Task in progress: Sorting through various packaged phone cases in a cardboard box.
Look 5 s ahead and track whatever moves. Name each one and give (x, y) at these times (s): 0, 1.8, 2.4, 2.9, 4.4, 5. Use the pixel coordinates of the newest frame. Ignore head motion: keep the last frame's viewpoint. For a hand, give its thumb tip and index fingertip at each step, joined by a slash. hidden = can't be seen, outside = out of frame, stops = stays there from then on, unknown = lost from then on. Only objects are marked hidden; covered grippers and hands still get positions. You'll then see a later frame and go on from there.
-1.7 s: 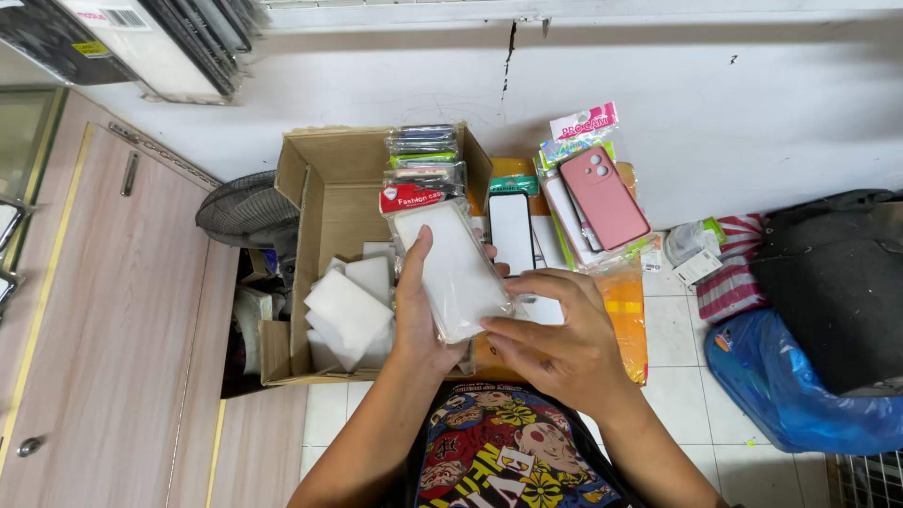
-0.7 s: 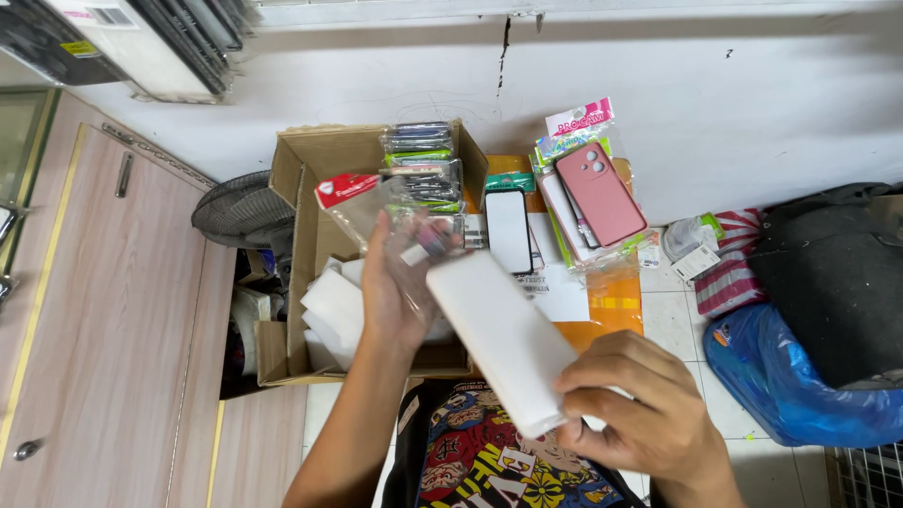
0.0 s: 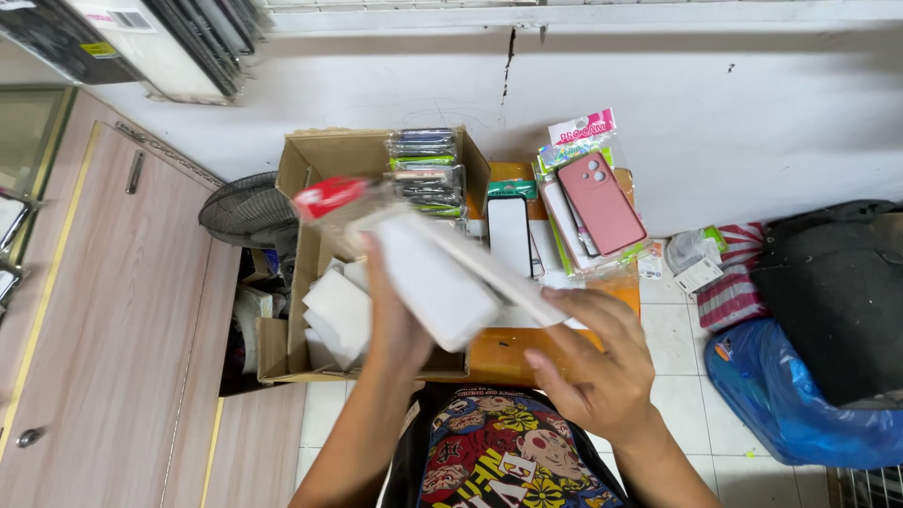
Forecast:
clear whitish phone case: (430, 279) (492, 264) (493, 287) (481, 253) (523, 225) (505, 226)
plastic sleeve with red header: (381, 243) (477, 229) (478, 249) (458, 218) (523, 209) (510, 212)
white foam insert: (487, 268) (339, 272) stops
left hand: (362, 241)/(420, 221) (464, 230)/(509, 235) (472, 240)/(520, 259) (438, 216)/(506, 216) (459, 276)/(459, 254) (437, 312)/(446, 299)
right hand: (528, 352)/(542, 314) (500, 309)/(500, 297) (510, 361)/(494, 345) (506, 360)/(507, 323) (537, 234)/(551, 213) (516, 256)/(524, 225)

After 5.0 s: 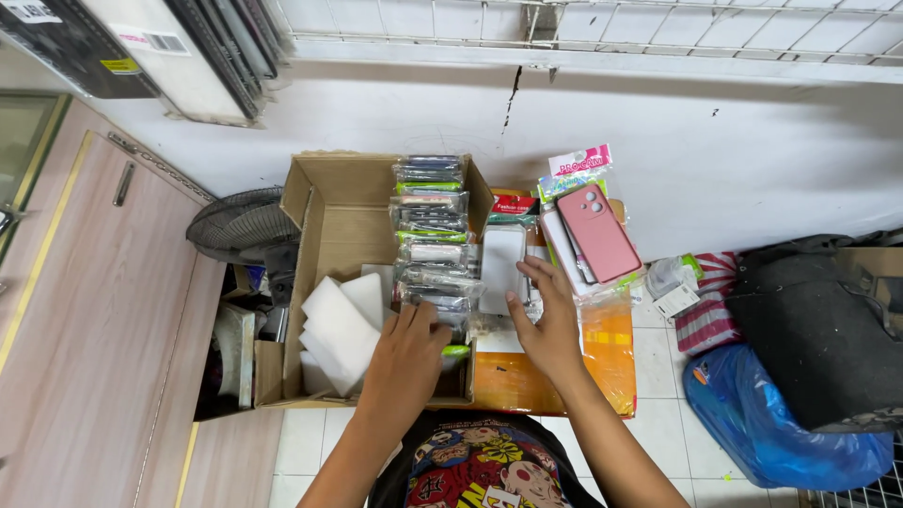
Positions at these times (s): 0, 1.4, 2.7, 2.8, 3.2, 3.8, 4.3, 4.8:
blue-edged phone case: hidden (450, 306) (485, 319) (475, 306) (446, 306) (267, 293) (543, 283) (502, 271)
lime green case package: hidden (451, 310) (453, 288) (452, 293) (431, 302) (232, 294) (529, 269) (511, 261)
white foam insert: hidden (451, 308) (488, 321) (478, 309) (462, 311) (378, 339) (362, 347) (362, 347)
left hand: (432, 352)/(441, 339) (422, 276)/(477, 275) (435, 276)/(510, 279) (442, 277)/(509, 284) (422, 278)/(478, 285) (233, 292)/(302, 258) (458, 309)/(435, 265) (434, 362)/(444, 343)
right hand: (510, 295)/(518, 265) (529, 392)/(523, 389) (523, 392)/(530, 378) (516, 386)/(518, 368) (499, 386)/(507, 356) (413, 419)/(415, 379) (535, 315)/(541, 291) (511, 300)/(541, 255)

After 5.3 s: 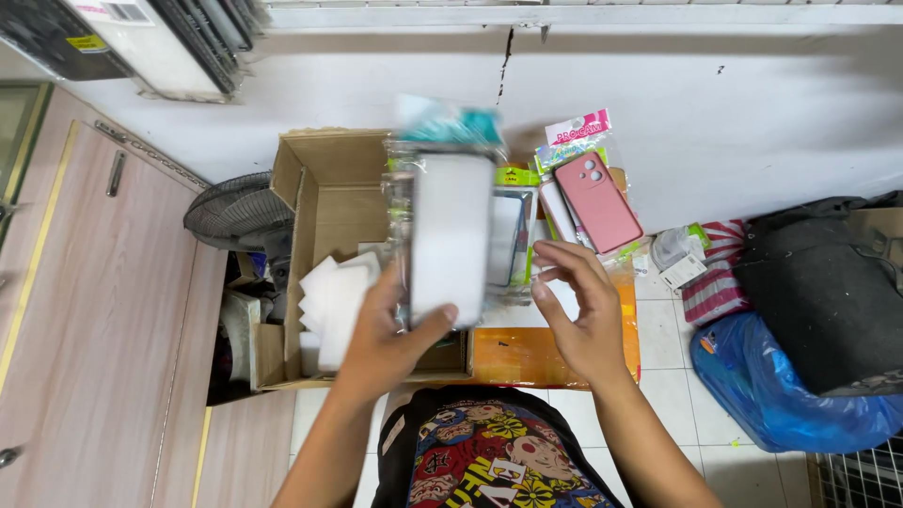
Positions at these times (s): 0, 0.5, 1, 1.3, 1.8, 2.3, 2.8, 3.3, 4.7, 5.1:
black-edged phone case: (450, 240) (463, 282) (439, 271) (457, 278) (492, 345) (474, 304) (455, 302) (313, 316) (497, 242) (508, 234)
plastic sleeve with teal and white header: (449, 212) (452, 256) (430, 258) (442, 265) (381, 258) (444, 285) (431, 288) (234, 290) (503, 230) (514, 221)
white foam insert: (450, 240) (458, 286) (437, 275) (455, 282) (494, 347) (479, 299) (468, 297) hidden (327, 283) (327, 283)
left hand: (454, 309)/(441, 247) (453, 285)/(487, 266) (405, 234)/(452, 227) (423, 239)/(471, 241) (352, 228)/(398, 224) (418, 251)/(488, 228) (409, 243)/(473, 242) (196, 324)/(277, 235) (429, 322)/(438, 299) (430, 298)/(442, 285)
right hand: (530, 288)/(535, 249) (506, 335)/(504, 309) (519, 356)/(522, 344) (505, 345)/(501, 328) (556, 390)/(570, 387) (532, 363)/(546, 353) (513, 353)/(518, 338) (430, 375)/(410, 331) (519, 270)/(547, 227) (512, 278)/(522, 241)

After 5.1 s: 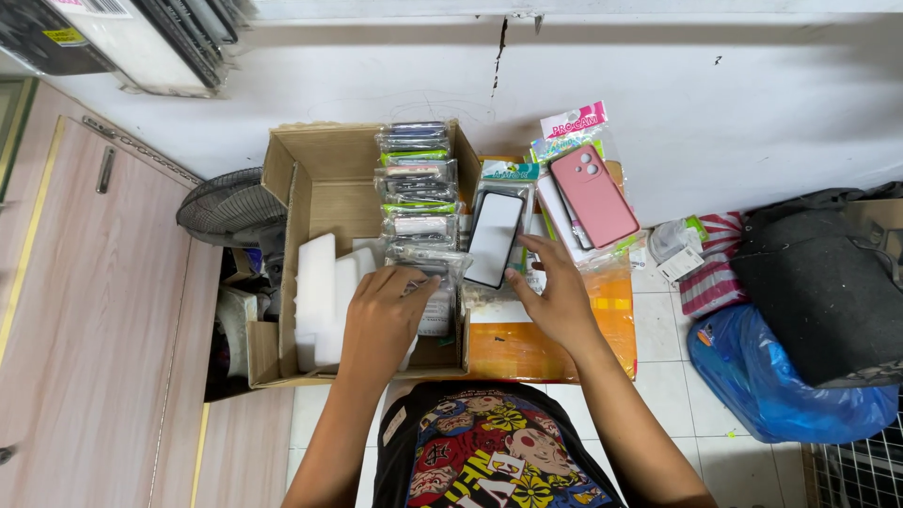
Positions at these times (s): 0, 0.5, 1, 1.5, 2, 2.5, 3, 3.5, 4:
purple-edged phone case: hidden hidden (403, 315) (448, 263) (441, 258) (457, 273) (501, 297) (459, 298) (452, 339)
plastic sleeve with green header: hidden hidden (416, 305) (434, 244) (435, 254) (448, 270) (438, 260) (438, 305) (443, 313)
white foam insert: hidden hidden hidden hidden hidden hidden (501, 297) (451, 277) (522, 274)
left hand: (426, 294)/(437, 281) (440, 308)/(442, 280) (416, 318)/(405, 293) (466, 308)/(460, 275) (396, 226)/(456, 202) (416, 230)/(467, 227) (397, 241)/(455, 222) (441, 244)/(487, 228) (470, 315)/(482, 311)
right hand: (509, 273)/(520, 236) (496, 287)/(496, 261) (524, 281)/(523, 257) (553, 326)/(556, 271) (529, 352)/(529, 345) (497, 339)/(494, 323) (555, 372)/(573, 364) (500, 368)/(481, 324) (551, 292)/(548, 247)

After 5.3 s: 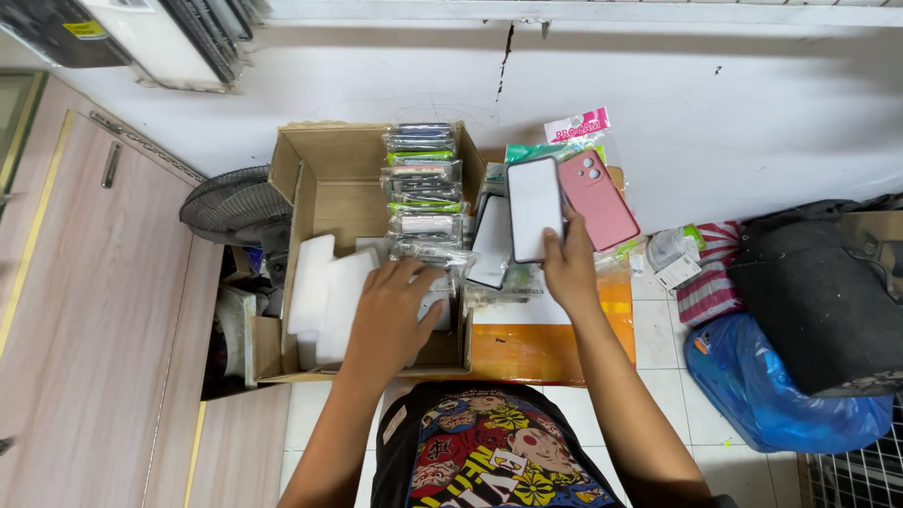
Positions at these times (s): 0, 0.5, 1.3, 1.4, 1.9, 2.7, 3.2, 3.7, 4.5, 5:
purple-edged phone case: (536, 209) (491, 224) stops
plastic sleeve with green header: (535, 202) (502, 213) stops
solid black phone case: hidden (424, 302) (399, 258) (404, 251) (427, 267) (431, 269) (424, 266) (430, 269) (451, 278) (402, 288)
teal-header sleeve with yellow label: hidden (424, 302) (379, 241) (385, 237) (417, 255) (420, 265) (414, 259) (418, 263) (412, 255) (339, 265)
white foam insert: hidden hidden (395, 259) (400, 251) (425, 266) (429, 269) (422, 266) (428, 269) (445, 278) (395, 269)
left hand: (441, 298)/(438, 269) (427, 304)/(426, 285) (421, 300)/(463, 234) (407, 290)/(457, 228) (416, 244)/(461, 232) (420, 247)/(456, 239) (418, 244)/(453, 237) (416, 239)/(452, 239) (393, 242)/(454, 220) (321, 234)/(383, 221)
right hand: (549, 232)/(560, 209) (518, 259)/(546, 214) (512, 324)/(510, 314) (517, 322)/(507, 317) (489, 323)/(483, 313) (480, 319)/(478, 309) (477, 323)/(475, 299) (474, 323)/(468, 301) (503, 348)/(504, 331) (479, 327)/(475, 297)

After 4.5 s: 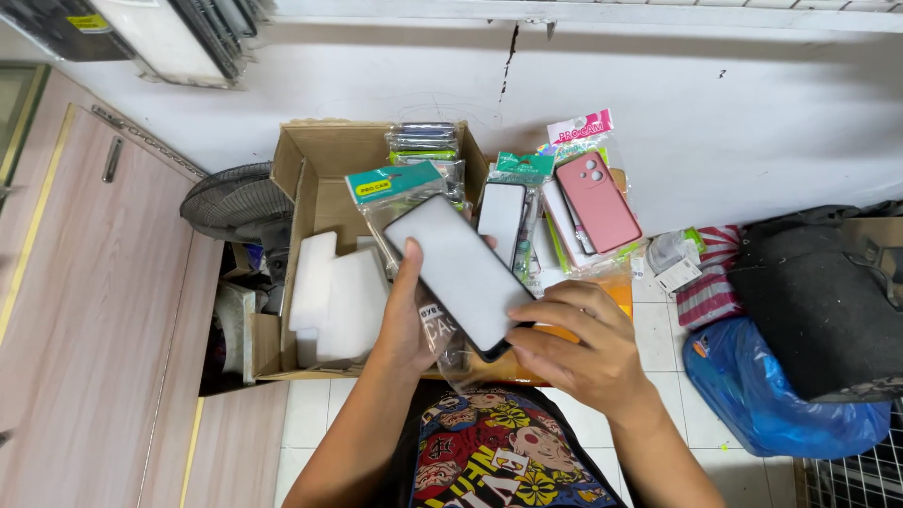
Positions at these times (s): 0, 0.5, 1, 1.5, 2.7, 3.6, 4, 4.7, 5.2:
solid black phone case: (460, 277) (410, 287) (252, 303) (428, 305) (509, 207) stops
teal-header sleeve with yellow label: (420, 254) (346, 262) (149, 299) (342, 260) (512, 200) (521, 203) stops
white foam insert: (460, 277) (405, 269) (364, 274) hidden (348, 312) stops
packaged Perfect Protection dark case: hidden hidden hidden hidden hidden (436, 287) (426, 309) (439, 234) (426, 259)
left hand: (403, 241)/(462, 219) (330, 231)/(391, 219) (77, 308)/(177, 248) (343, 250)/(384, 225) (449, 295)/(450, 253) (437, 291)/(429, 251) (433, 313)/(432, 298) (453, 290)/(460, 253) (401, 226)/(453, 234)
right hand: (512, 348)/(513, 331) (488, 326)/(485, 296) (413, 344)/(420, 295) (493, 291)/(460, 276) (517, 229)/(545, 193) (492, 287)/(494, 280) (507, 282)/(508, 275) (508, 310)/(506, 283) (496, 321)/(495, 311)

